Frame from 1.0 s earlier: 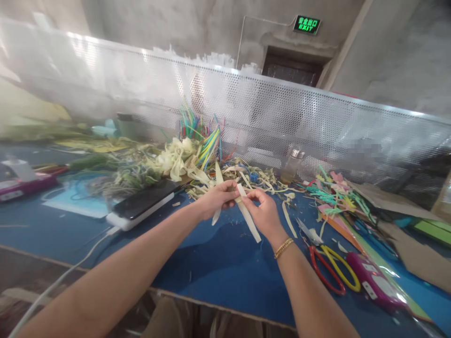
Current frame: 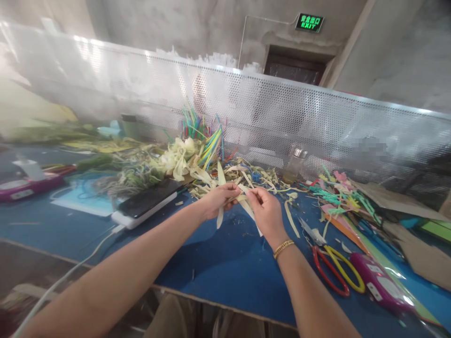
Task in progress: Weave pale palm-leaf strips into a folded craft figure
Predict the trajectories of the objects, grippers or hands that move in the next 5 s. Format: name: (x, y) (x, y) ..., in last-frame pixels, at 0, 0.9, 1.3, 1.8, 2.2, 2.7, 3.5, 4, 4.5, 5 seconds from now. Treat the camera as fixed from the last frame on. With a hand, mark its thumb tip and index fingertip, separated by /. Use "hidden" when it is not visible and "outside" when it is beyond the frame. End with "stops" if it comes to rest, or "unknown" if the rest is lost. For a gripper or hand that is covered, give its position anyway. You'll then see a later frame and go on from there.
left hand: (244, 192)/(238, 194) (247, 196)/(241, 196) (247, 200)/(244, 199) (245, 194)/(239, 195) (244, 193)/(239, 195) (244, 192)/(238, 197) (246, 194)/(245, 192) (245, 195)/(246, 191) (245, 196)/(247, 192) (247, 199)/(246, 199)
right hand: (249, 193)/(248, 198) (248, 199)/(247, 207) (247, 198)/(248, 208) (251, 195)/(248, 201) (249, 201)/(250, 208) (246, 203)/(247, 210) (247, 196)/(247, 202) (248, 196)/(248, 204) stops

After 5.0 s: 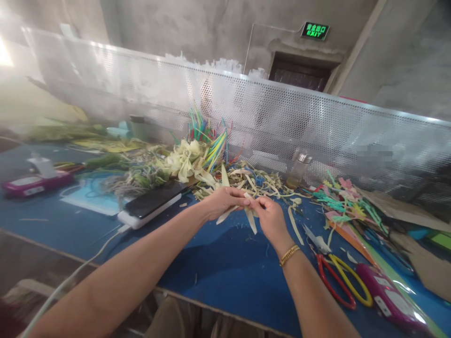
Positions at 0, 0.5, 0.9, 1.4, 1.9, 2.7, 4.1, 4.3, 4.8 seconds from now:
pale woven palm-leaf strip figure: (247, 204) (247, 201) (246, 200) (246, 200) (247, 201) (265, 201) (249, 202) (247, 207) (255, 211)
left hand: (251, 204)/(251, 204) (251, 199)/(249, 199) (249, 193)/(244, 197) (251, 197)/(245, 197) (251, 194)/(243, 195) (242, 179)/(245, 182) (248, 190)/(253, 207) (254, 201)/(256, 210) (258, 209)/(259, 212)
right hand: (250, 200)/(251, 211) (254, 200)/(255, 207) (252, 201)/(255, 200) (250, 201)/(252, 203) (248, 203)/(249, 205) (269, 191)/(266, 193) (274, 196)/(274, 194) (276, 194)/(273, 194) (286, 189)/(276, 189)

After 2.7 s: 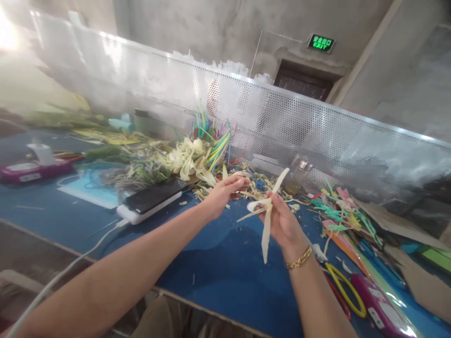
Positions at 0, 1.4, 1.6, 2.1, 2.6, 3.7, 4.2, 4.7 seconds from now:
pale woven palm-leaf strip figure: (267, 204) (251, 204) (248, 209) (257, 213) (248, 202) (252, 187) (246, 199) (247, 202)
left hand: (246, 180)/(248, 184) (251, 192)/(255, 209) (256, 203)/(257, 213) (260, 211)/(260, 215) (257, 208)/(250, 206) (249, 202)/(256, 181) (254, 201)/(262, 196) (254, 209)/(260, 183)
right hand: (272, 195)/(268, 196) (276, 200)/(276, 197) (279, 198)/(275, 198) (288, 193)/(278, 193) (262, 209)/(261, 217) (228, 215)/(226, 216) (221, 235)/(215, 232) (267, 199)/(262, 190)

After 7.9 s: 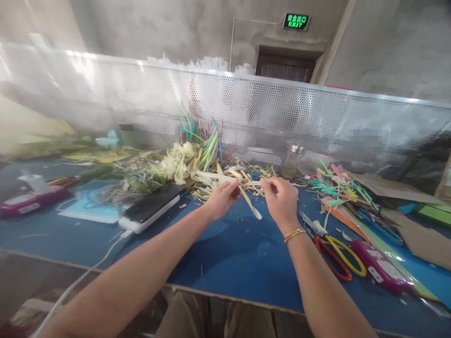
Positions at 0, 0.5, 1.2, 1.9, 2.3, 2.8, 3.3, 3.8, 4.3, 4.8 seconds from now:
pale woven palm-leaf strip figure: (240, 184) (241, 187) (240, 182) (250, 192) (250, 192) (246, 196) (245, 191) (247, 198) (249, 199) (248, 201)
left hand: (242, 181)/(249, 183) (245, 188)/(245, 182) (241, 182)/(239, 179) (250, 195)/(247, 196) (252, 195)/(251, 200) (250, 197)/(247, 201) (247, 192)/(246, 192) (252, 202)/(246, 205) stops
right hand: (263, 181)/(262, 188) (244, 198)/(247, 207) (241, 200)/(245, 208) (268, 178)/(264, 181) (265, 179)/(262, 183) (267, 180)/(265, 184) (319, 170)/(292, 176) (249, 191)/(248, 191) (258, 184)/(256, 187) (261, 185)/(261, 186)

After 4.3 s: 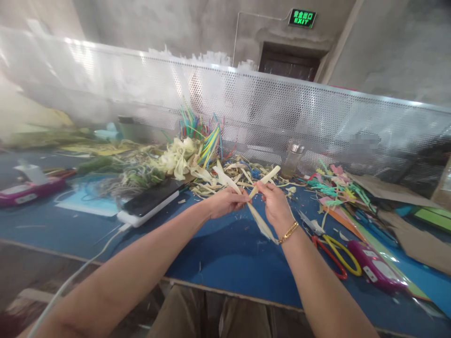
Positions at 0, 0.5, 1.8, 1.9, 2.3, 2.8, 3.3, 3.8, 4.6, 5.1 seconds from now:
pale woven palm-leaf strip figure: (249, 197) (247, 200) (249, 188) (247, 185) (248, 187) (251, 187) (251, 186) (249, 188) stops
left hand: (252, 200)/(249, 202) (251, 200)/(247, 204) (250, 190)/(253, 191) (249, 189)/(250, 187) (249, 191)/(245, 189) (249, 193)/(250, 190) (245, 184)/(247, 188) (249, 190)/(252, 191) (251, 195)/(250, 194) (249, 191)/(249, 192)
right hand: (258, 182)/(256, 186) (261, 183)/(261, 185) (265, 180)/(264, 184) (253, 186)/(254, 193) (253, 190)/(252, 192) (258, 187)/(256, 188) (258, 187)/(255, 186) (267, 183)/(266, 171) (252, 186)/(253, 192) (258, 183)/(259, 193)

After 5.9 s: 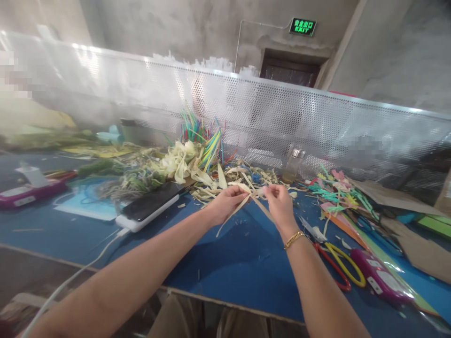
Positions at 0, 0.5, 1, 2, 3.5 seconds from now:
left hand: (252, 196)/(248, 196) (252, 199)/(252, 199) (252, 195)/(251, 200) (248, 193)/(252, 198) (255, 204)/(252, 209)
right hand: (266, 187)/(263, 189) (258, 191)/(258, 193) (254, 196)/(251, 195) stops

